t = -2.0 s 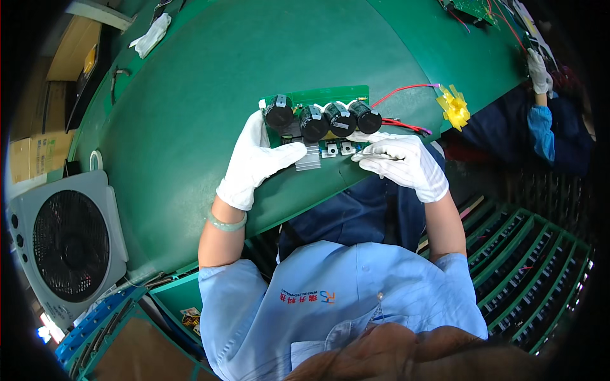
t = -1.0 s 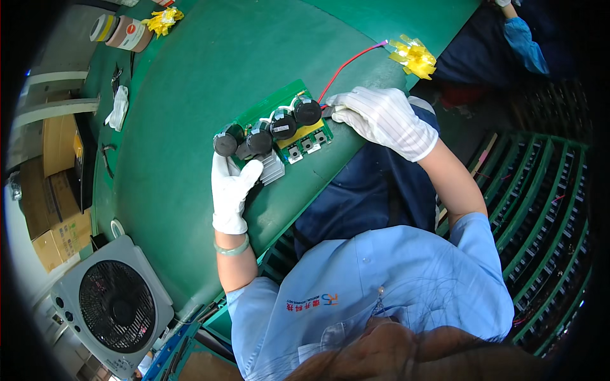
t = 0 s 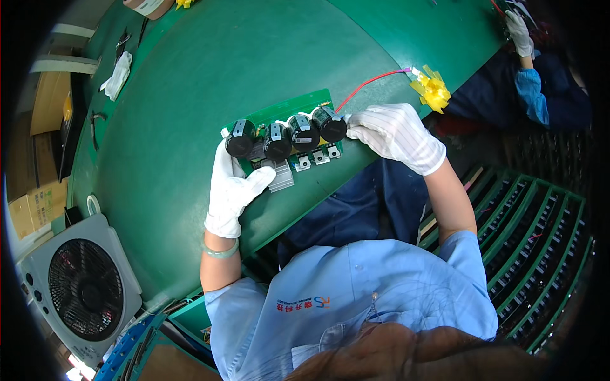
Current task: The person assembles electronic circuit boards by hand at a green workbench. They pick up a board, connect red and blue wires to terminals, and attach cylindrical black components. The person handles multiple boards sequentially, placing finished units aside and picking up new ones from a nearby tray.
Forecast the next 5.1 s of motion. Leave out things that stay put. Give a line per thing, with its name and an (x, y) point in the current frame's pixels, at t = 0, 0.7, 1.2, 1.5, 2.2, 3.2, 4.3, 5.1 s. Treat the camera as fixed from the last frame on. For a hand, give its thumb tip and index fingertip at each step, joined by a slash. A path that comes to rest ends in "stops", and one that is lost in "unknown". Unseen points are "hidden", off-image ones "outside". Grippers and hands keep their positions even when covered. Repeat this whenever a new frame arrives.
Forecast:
green circuit board with black capacitors and wires: (288, 136) (287, 136) (286, 136) (284, 135) (278, 137) (283, 137) (239, 116) (217, 92)
flat metal blade: hidden hidden hidden hidden hidden (385, 94) (358, 97) (383, 87)
strip of yellow tape: (342, 136) (415, 119) hidden hidden hidden hidden hidden hidden
left hand: (276, 173)/(246, 130) (275, 159)/(249, 124) (268, 147)/(250, 125) (258, 144)/(249, 127) (263, 148)/(247, 131) (251, 144)/(245, 121) (181, 138)/(194, 119) (159, 145)/(155, 131)
right hand: (353, 136)/(359, 127) (424, 123)/(434, 124) (453, 110)/(453, 109) (353, 156)/(350, 105) (303, 144)/(295, 97) (355, 89)/(336, 87) (335, 101)/(324, 99) (356, 87)/(335, 87)

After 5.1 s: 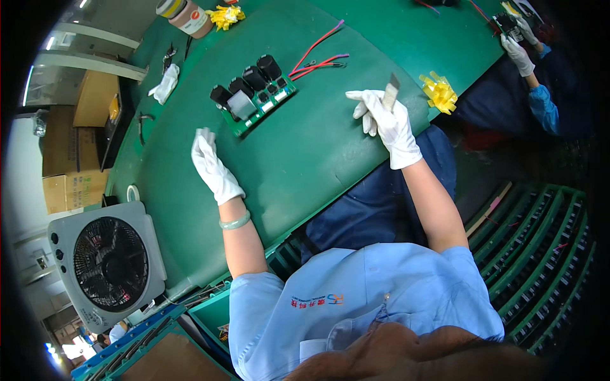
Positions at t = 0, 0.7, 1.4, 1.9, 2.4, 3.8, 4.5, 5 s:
green circuit board with black capacitors and wires: (254, 98) (254, 98) (254, 98) (254, 98) (263, 100) (316, 118) stops
flat metal blade: (391, 93) (519, 181) (509, 217) (455, 150) (371, 85) (386, 93) (387, 98) (387, 98)
left hand: (205, 140)/(201, 130) (439, 256)/(458, 226) (439, 227)/(445, 208) (212, 131)/(218, 125) (246, 122)/(247, 106) (286, 144)/(285, 117) (281, 142)/(281, 118) (280, 143)/(281, 118)
right hand: (368, 94)/(352, 97) (509, 161)/(491, 146) (498, 199)/(481, 186) (418, 141)/(403, 142) (354, 96)/(345, 97) (361, 104)/(361, 108) (361, 107)/(361, 113) (359, 107)/(362, 117)

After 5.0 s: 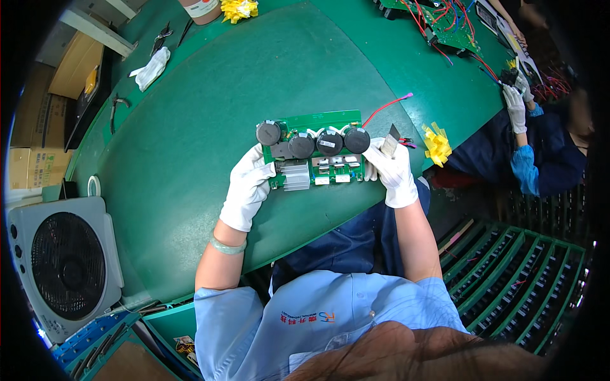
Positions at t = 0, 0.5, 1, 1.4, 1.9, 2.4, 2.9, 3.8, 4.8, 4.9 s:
green circuit board with black capacitors and wires: (314, 150) (313, 146) (312, 147) (320, 153) (317, 155) (317, 153) (314, 150) (302, 143) (294, 145) (294, 145)
flat metal blade: (390, 142) (381, 135) (356, 184) (354, 181) (358, 176) (353, 178) (347, 179) (404, 182) (385, 178) (391, 166)
left hand: (273, 169)/(276, 140) (276, 166)/(275, 143) (271, 167)/(271, 142) (279, 177)/(273, 151) (279, 177)/(269, 150) (276, 177)/(263, 148) (275, 174)/(264, 147) (269, 162)/(260, 141) (220, 139)/(222, 126) (236, 142)/(237, 131)
right hand: (361, 146)/(360, 155) (361, 144)/(357, 137) (360, 196)/(371, 183) (353, 187)/(364, 179) (355, 185)/(367, 181) (354, 188)/(366, 185) (350, 190)/(361, 182) (398, 190)/(405, 181) (376, 184)/(380, 165) (364, 165)/(365, 147)

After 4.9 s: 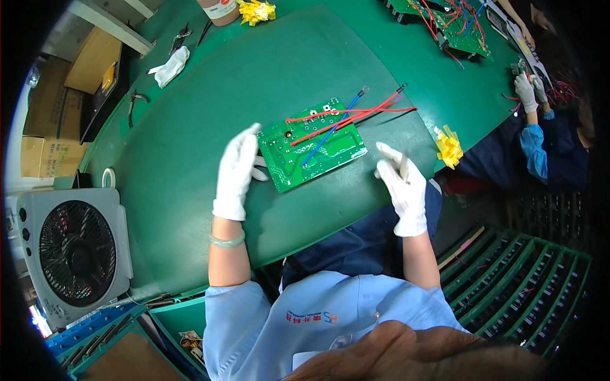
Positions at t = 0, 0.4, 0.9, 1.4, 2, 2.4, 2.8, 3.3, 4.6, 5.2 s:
green circuit board with black capacitors and wires: (311, 144) (317, 152) (316, 159) stops
flat metal blade: (404, 167) (396, 150) (395, 165) (395, 167) (396, 168) (396, 167) (372, 163) (371, 179) (377, 176) (395, 167)
left hand: (255, 138)/(256, 129) (296, 161)/(282, 124) (292, 166)/(279, 129) (277, 150)/(280, 126) (262, 145)/(279, 128) (268, 147)/(279, 127) (291, 153)/(279, 127) (294, 158)/(280, 125) (296, 157)/(280, 125) (280, 148)/(280, 125)
right hand: (378, 164)/(380, 147) (370, 154)/(369, 146) (368, 162)/(379, 134) (368, 163)/(380, 134) (372, 162)/(380, 134) (372, 159)/(381, 132) (371, 174)/(379, 152) (374, 192)/(382, 171) (381, 190)/(391, 172) (394, 177)/(404, 160)

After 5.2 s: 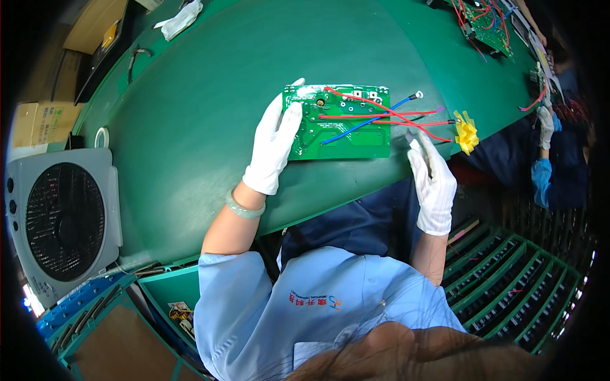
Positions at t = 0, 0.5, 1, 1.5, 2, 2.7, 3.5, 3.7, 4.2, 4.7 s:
green circuit board with black capacitors and wires: (336, 122) (340, 125) (339, 126) (334, 118) (338, 121) (339, 129) (476, 76) (490, 88) (499, 91) (499, 91)
flat metal blade: (414, 142) (419, 175) (420, 179) (418, 178) (427, 174) (391, 119) (403, 115) (406, 114) (413, 111) (378, 111)
left hand: (298, 105)/(299, 83) (289, 106)/(301, 85) (267, 101)/(302, 86) (292, 102)/(296, 95) (283, 107)/(294, 96) (266, 101)/(303, 98) (267, 90)/(305, 98) (268, 90)/(306, 97) (292, 101)/(296, 97) (340, 2)/outside
right hand: (412, 153)/(424, 137) (415, 175)/(422, 148) (410, 175)/(427, 144) (410, 174)/(427, 143) (419, 173)/(424, 156) (403, 130)/(397, 99) (507, 96)/(509, 91) (512, 114)/(515, 110) (420, 113)/(416, 100) (384, 111)/(390, 102)

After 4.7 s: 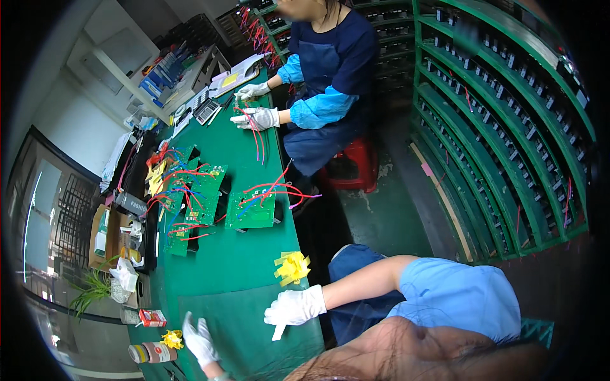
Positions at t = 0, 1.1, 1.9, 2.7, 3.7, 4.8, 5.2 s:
green circuit board with black capacitors and wires: (183, 238) (186, 235) (197, 303) (269, 376) (298, 361) stops
flat metal blade: (279, 331) (280, 325) (273, 323) (272, 317) (318, 336) (314, 358) (316, 348)
left hand: (200, 320)/(186, 313) (187, 246)/(166, 226) (171, 292)/(170, 298) outside outside/(270, 377) unknown
right hand: (280, 326)/(274, 319) (284, 316)/(270, 307) (275, 318)/(268, 311) (278, 309)/(269, 321) (315, 349)/(306, 341) (321, 357)/(310, 351) (324, 348)/(312, 341)

